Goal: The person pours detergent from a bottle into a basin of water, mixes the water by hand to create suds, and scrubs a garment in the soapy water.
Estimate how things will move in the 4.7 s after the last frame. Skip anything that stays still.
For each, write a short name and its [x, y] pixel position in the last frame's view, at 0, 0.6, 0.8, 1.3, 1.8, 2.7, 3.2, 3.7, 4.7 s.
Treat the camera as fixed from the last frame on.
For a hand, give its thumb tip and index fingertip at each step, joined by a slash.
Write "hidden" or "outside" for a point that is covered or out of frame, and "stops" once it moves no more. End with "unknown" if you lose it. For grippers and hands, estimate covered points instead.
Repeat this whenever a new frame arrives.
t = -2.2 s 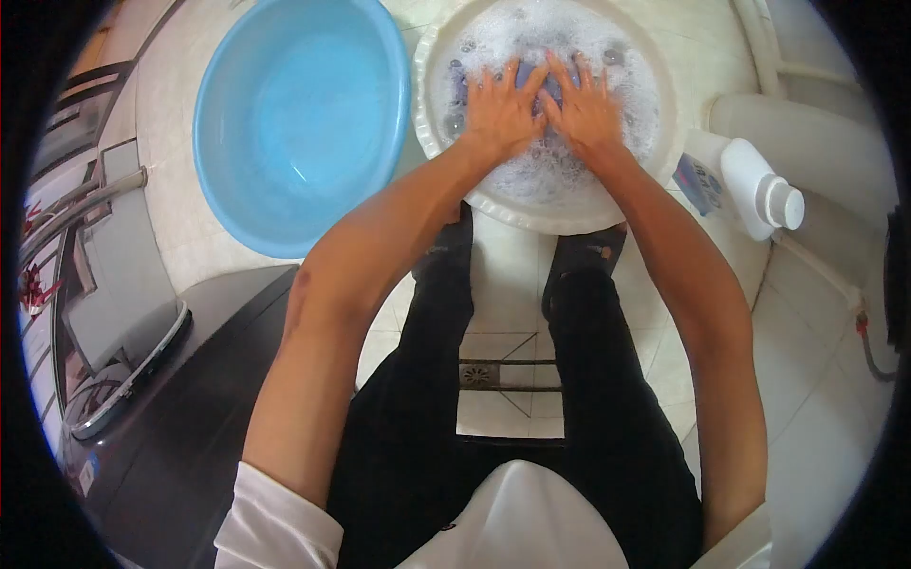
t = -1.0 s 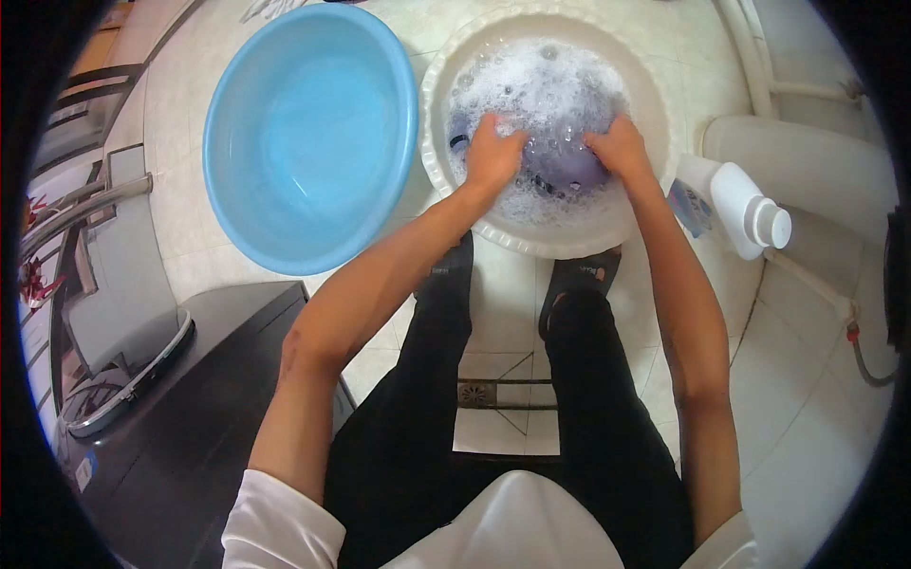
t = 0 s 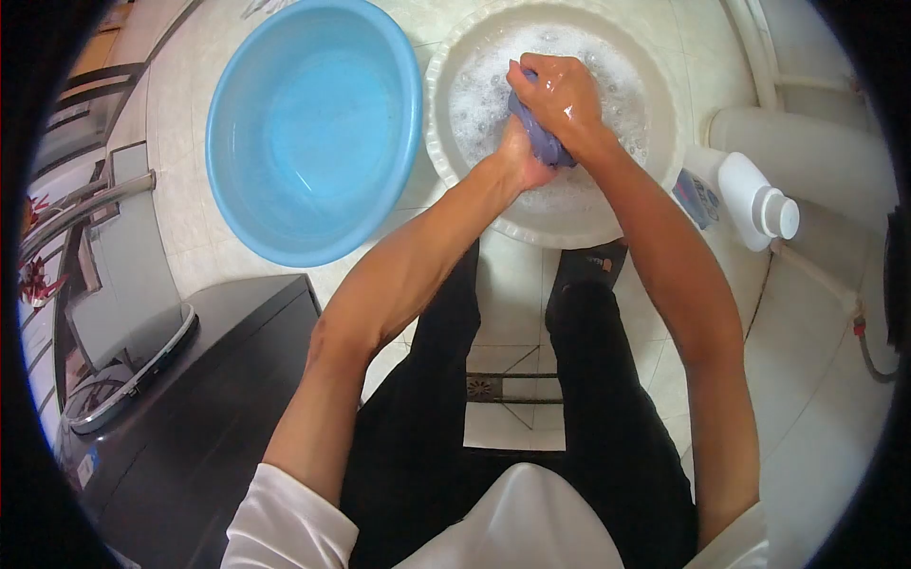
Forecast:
purple-blue underwear: [541, 131] [526, 111] [535, 131] [523, 114] [520, 125] [499, 118] [517, 134] [533, 131] [548, 134]
left hand: [543, 87]/[572, 95] [536, 101]/[556, 105] [526, 86]/[562, 88] [519, 95]/[543, 107] [517, 104]/[547, 119] [532, 91]/[546, 106] [506, 85]/[537, 95] [528, 86]/[562, 88] [550, 97]/[576, 98]
right hand: [515, 73]/[527, 80] [496, 127]/[505, 131] [528, 69]/[533, 79] [473, 138]/[493, 146] [481, 148]/[496, 155] [489, 111]/[510, 120] [455, 167]/[474, 167] [526, 89]/[538, 102] [541, 71]/[554, 86]

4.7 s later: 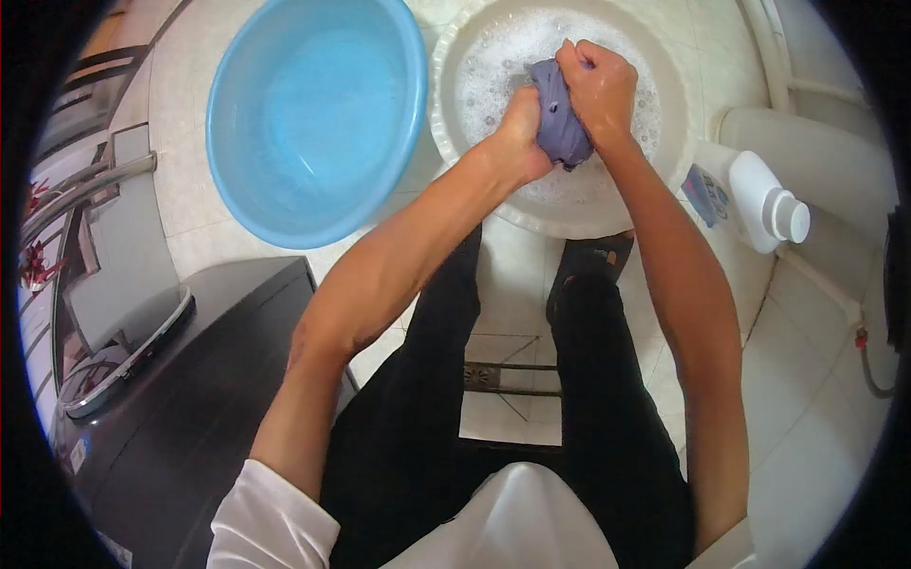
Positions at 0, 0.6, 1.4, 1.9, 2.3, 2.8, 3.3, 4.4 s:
purple-blue underwear: [558, 119] [552, 59] [561, 102] [558, 99] [554, 97] [566, 105] [552, 122] [532, 105]
left hand: [561, 82]/[588, 85] [490, 49]/[500, 60] [555, 124]/[553, 100] [554, 125]/[550, 80] [547, 131]/[533, 116] [538, 104]/[499, 63] [529, 90]/[571, 110] [514, 86]/[545, 95]
right hand: [553, 55]/[566, 71] [612, 56]/[630, 72] [564, 120]/[576, 84] [563, 117]/[585, 89] [569, 127]/[570, 108] [591, 92]/[625, 76] [545, 85]/[548, 96] [496, 112]/[509, 122]

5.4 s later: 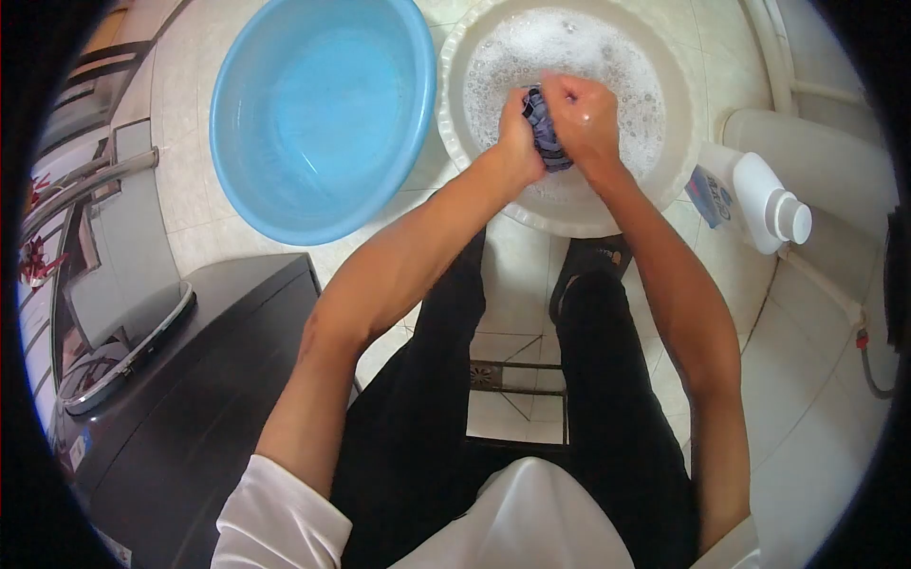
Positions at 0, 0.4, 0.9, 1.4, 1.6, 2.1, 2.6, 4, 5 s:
purple-blue underwear: [544, 131] [541, 123] [532, 127] [536, 144] [547, 115] [552, 127] [546, 103] [575, 106] [565, 114]
left hand: [522, 89]/[559, 98] [518, 85]/[560, 88] [520, 80]/[558, 89] [536, 82]/[564, 100] [538, 74]/[572, 85] [541, 90]/[573, 103] [527, 85]/[537, 90] [553, 112]/[556, 83] [532, 150]/[540, 122]
right hand: [546, 79]/[553, 99] [537, 53]/[547, 76] [525, 64]/[542, 86] [504, 83]/[528, 98] [541, 37]/[560, 64] [544, 44]/[563, 71] [491, 117]/[518, 131] [588, 111]/[587, 99] [583, 153]/[579, 120]

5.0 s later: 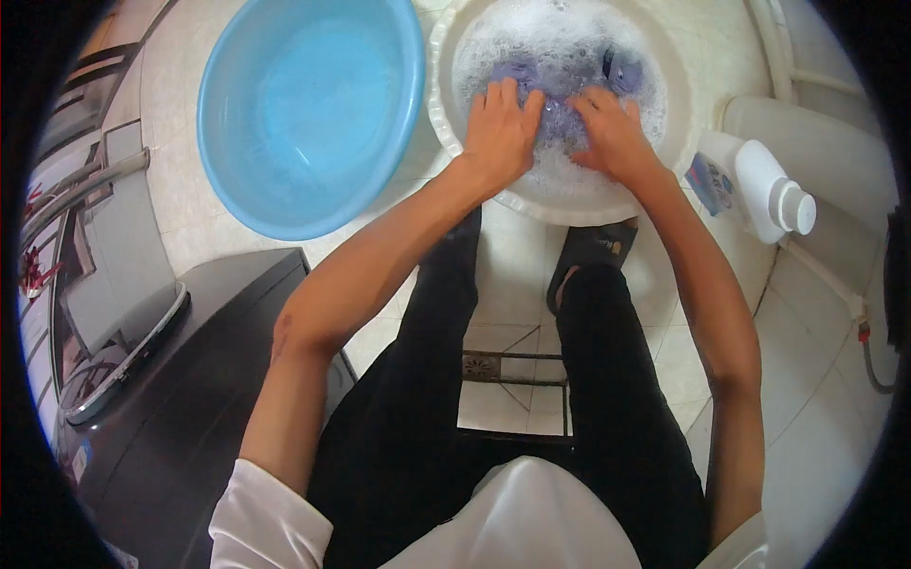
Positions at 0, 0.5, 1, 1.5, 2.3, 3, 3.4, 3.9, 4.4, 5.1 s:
purple-blue underwear: [561, 100] [573, 81] [543, 95] [562, 114] [537, 128] [526, 89] [542, 122] [538, 116] [559, 47] [568, 119]
left hand: [527, 137]/[535, 108] [523, 96]/[517, 79] [511, 51]/[541, 68] [556, 63]/[587, 69] [536, 58]/[566, 70] [530, 84]/[543, 93] [536, 59]/[570, 72] [533, 55]/[565, 74] [501, 51]/[487, 37] [537, 135]/[549, 110]
right hand: [580, 139]/[575, 105] [618, 78]/[610, 62] [561, 59]/[564, 58] [551, 28]/[558, 45] [506, 48]/[525, 71] [488, 86]/[504, 102] [511, 25]/[528, 46] [513, 26]/[530, 47] outside/[666, 15] [604, 126]/[614, 114]

